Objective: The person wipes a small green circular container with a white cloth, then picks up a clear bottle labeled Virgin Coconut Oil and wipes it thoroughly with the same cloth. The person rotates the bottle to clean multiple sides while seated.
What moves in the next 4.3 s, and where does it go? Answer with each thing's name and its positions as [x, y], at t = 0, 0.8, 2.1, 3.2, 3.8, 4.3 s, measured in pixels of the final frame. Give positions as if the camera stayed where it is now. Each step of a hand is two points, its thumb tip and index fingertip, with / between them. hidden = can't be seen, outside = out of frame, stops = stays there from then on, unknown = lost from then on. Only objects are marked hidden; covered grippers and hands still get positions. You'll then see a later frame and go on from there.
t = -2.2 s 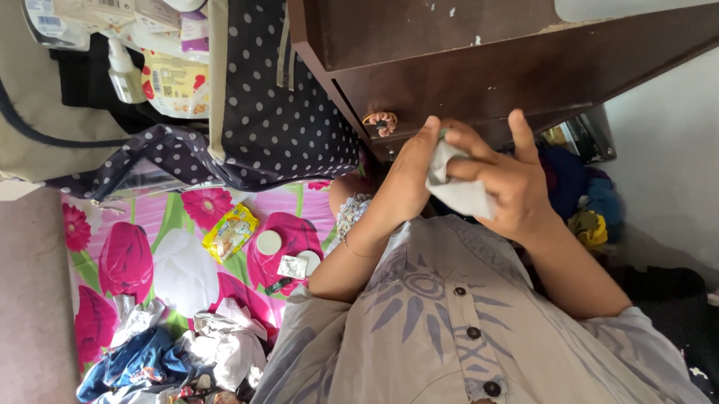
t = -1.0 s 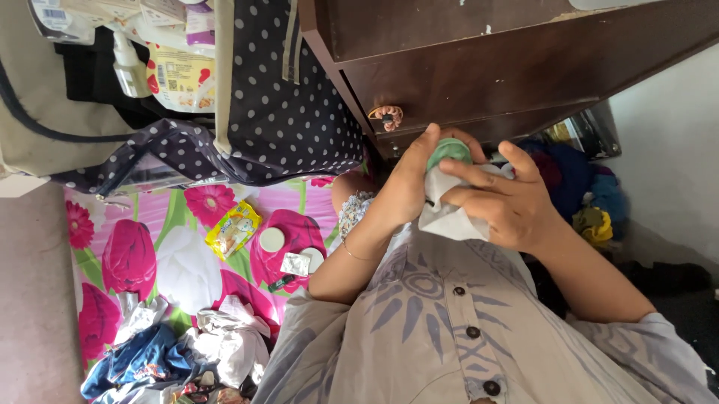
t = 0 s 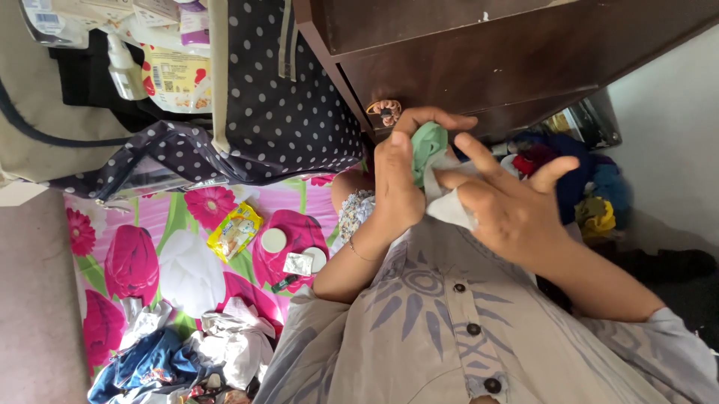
small green round container: [427, 149] [419, 171] [403, 157] [395, 144] [410, 139] [422, 146]
white wiping cloth: [448, 193] [462, 178] [455, 165] [439, 160] [568, 130] [459, 137]
left hand: [396, 132]/[454, 126] [399, 199]/[438, 140] [372, 174]/[430, 122] [367, 128]/[429, 118] [371, 109]/[438, 112] [398, 103]/[456, 115]
right hand: [443, 187]/[465, 189] [457, 189]/[477, 174] [452, 167]/[468, 168] [456, 152]/[441, 141] [591, 129]/[595, 99] [461, 141]/[498, 137]

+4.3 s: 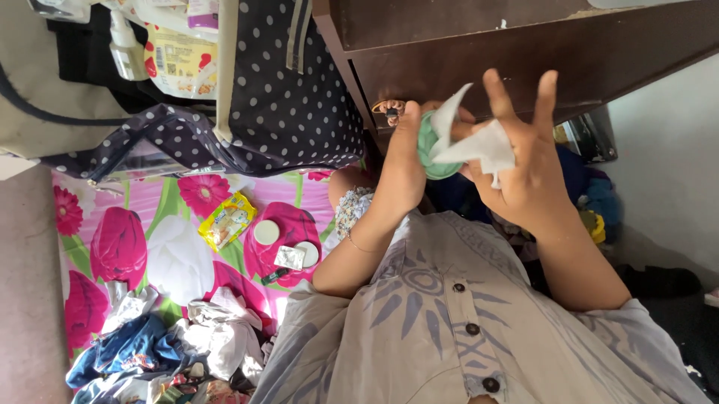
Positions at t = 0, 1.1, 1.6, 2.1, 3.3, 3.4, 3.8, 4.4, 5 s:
small green round container: [433, 148] [427, 149] [403, 148] [421, 155] [432, 166] [432, 162] [446, 162] [433, 156] [315, 171]
white wiping cloth: [472, 143] [477, 164] [502, 198] [504, 159] [592, 164] [609, 108] [461, 168] [469, 139] [562, 173]
left hand: [411, 103]/[468, 120] [391, 149]/[444, 115] [355, 144]/[407, 117] [371, 138]/[433, 118] [390, 97]/[478, 166] [390, 94]/[478, 160] [402, 104]/[483, 134] [387, 112]/[459, 124] [277, 166]/[330, 135]
right hand: [471, 146]/[515, 145] [475, 173]/[508, 146] [520, 198]/[514, 158] [486, 172]/[570, 137] [596, 106]/[595, 81] [663, 113]/[662, 69] [483, 181]/[435, 161] [479, 151]/[492, 137] [581, 166]/[623, 122]

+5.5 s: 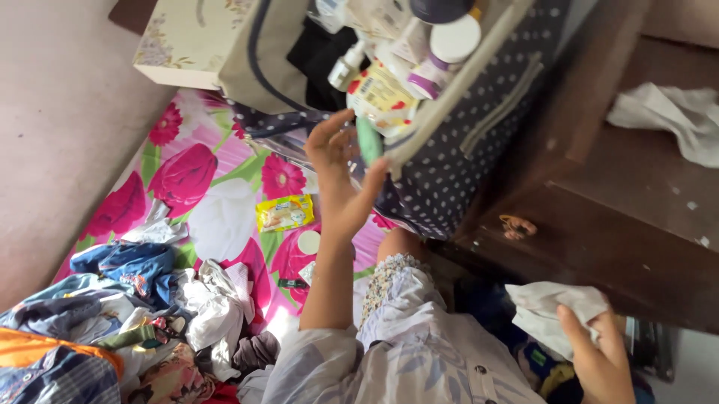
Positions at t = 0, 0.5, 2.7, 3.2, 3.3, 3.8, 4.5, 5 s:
small green round container: [368, 140] [400, 101] stops
white wiping cloth: [553, 313] [495, 263] outside outside outside outside outside outside
clear coconut oil bottle: hidden hidden outside outside outside hidden [660, 219] [705, 246]
left hand: [381, 160]/[341, 122] [410, 130]/[396, 78] outside outside outside unknown
right hand: [564, 309]/[569, 294] [499, 261]/[495, 249] outside outside outside outside outside outside

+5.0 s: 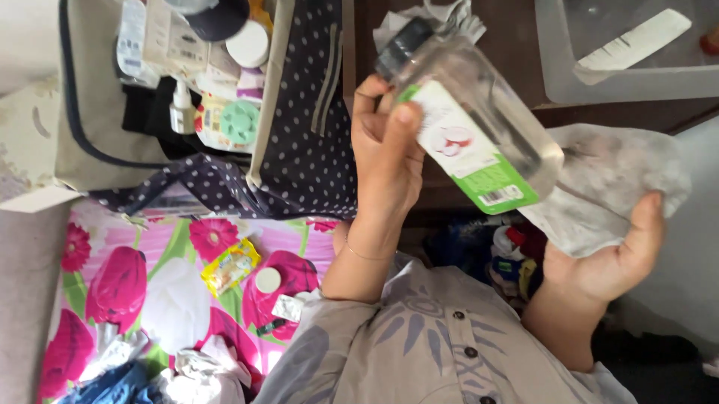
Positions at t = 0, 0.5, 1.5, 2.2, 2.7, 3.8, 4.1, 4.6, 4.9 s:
white wiping cloth: [607, 185] [572, 193] [567, 234] [563, 240] [555, 242] [551, 251] stops
clear coconut oil bottle: [472, 121] [488, 138] [515, 158] [522, 163] [515, 165] [510, 174] stops
left hand: [408, 112]/[389, 92] [460, 135]/[393, 103] [486, 117]/[450, 96] [497, 118]/[443, 140] [492, 121]/[447, 141] [497, 130]/[450, 151] [501, 130]/[460, 148] [496, 130]/[460, 148] [493, 133]/[454, 150]
right hand: [656, 198]/[640, 152] [614, 201]/[588, 154] [613, 234]/[596, 185] [613, 243]/[592, 192] [599, 241]/[581, 190] [595, 241]/[575, 195] [595, 241]/[579, 195] [598, 242]/[575, 194] [593, 240]/[572, 192]

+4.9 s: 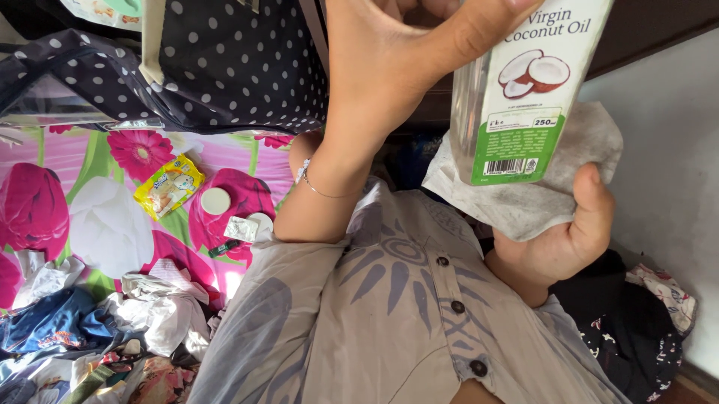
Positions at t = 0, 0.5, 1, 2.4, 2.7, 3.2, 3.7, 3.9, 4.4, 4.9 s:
white wiping cloth: [539, 184] [538, 184] [533, 185] [461, 199] [460, 199] [461, 199] [464, 201] [465, 201] [466, 204] [587, 174]
clear coconut oil bottle: [525, 76] [520, 77] [507, 77] [527, 86] [526, 85] [526, 86] [533, 87] [537, 87] [538, 92] [585, 93]
left hand: outside/[452, 31] outside/[448, 31] outside/[445, 27] [518, 16]/[488, 4] [516, 19]/[492, 6] [516, 19]/[491, 6] [525, 21]/[500, 3] [531, 22]/[500, 7] [534, 29]/[505, 9] [473, 162]/[526, 0]
right hand: [596, 170]/[579, 108] [591, 173]/[578, 107] [591, 180]/[568, 116] [565, 146]/[523, 102] [566, 149]/[524, 107] [562, 147]/[522, 107] [569, 148]/[526, 106] [570, 150]/[530, 108] [572, 154]/[532, 110] [534, 199]/[599, 123]

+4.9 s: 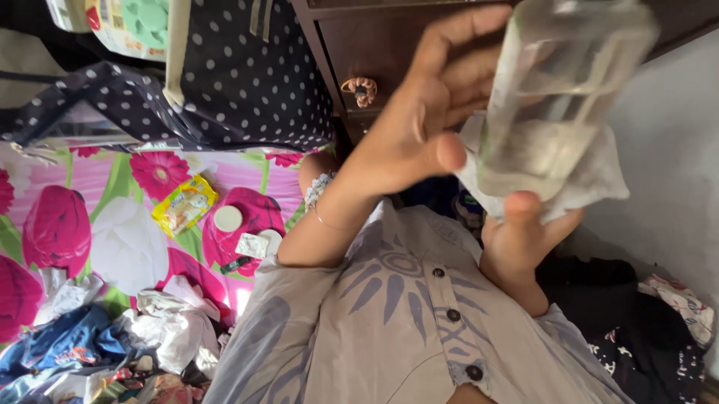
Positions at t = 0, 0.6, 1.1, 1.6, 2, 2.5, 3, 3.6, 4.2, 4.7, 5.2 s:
white wiping cloth: [573, 174] [550, 187] [520, 155] [613, 157] [541, 158] [543, 134] [496, 83] [532, 139] [497, 85] [522, 146] [567, 115]
clear coconut oil bottle: [558, 95] [468, 102] [484, 82] [481, 103] [467, 109] [485, 109] [503, 129] [472, 98] [461, 128] [474, 121] [488, 129]
left hand: [449, 156]/[499, 17] [428, 142]/[486, 45] [485, 146]/outside [483, 158]/[406, 25] [480, 153]/[415, 58] [495, 151]/[434, 73] [503, 180]/[459, 56] [488, 140]/[421, 52] [482, 136]/[447, 78] [486, 150]/[431, 78] [494, 180]/[441, 71]
right hand: [521, 198]/[584, 126] [446, 190]/[548, 148] [497, 173]/[497, 121] [564, 210]/[602, 230] [520, 172]/[572, 160] [506, 160]/[553, 96] [609, 121]/[494, 100] [507, 135]/[533, 107] [477, 92]/[483, 52] [511, 167]/[509, 97] [622, 111]/[548, 68]

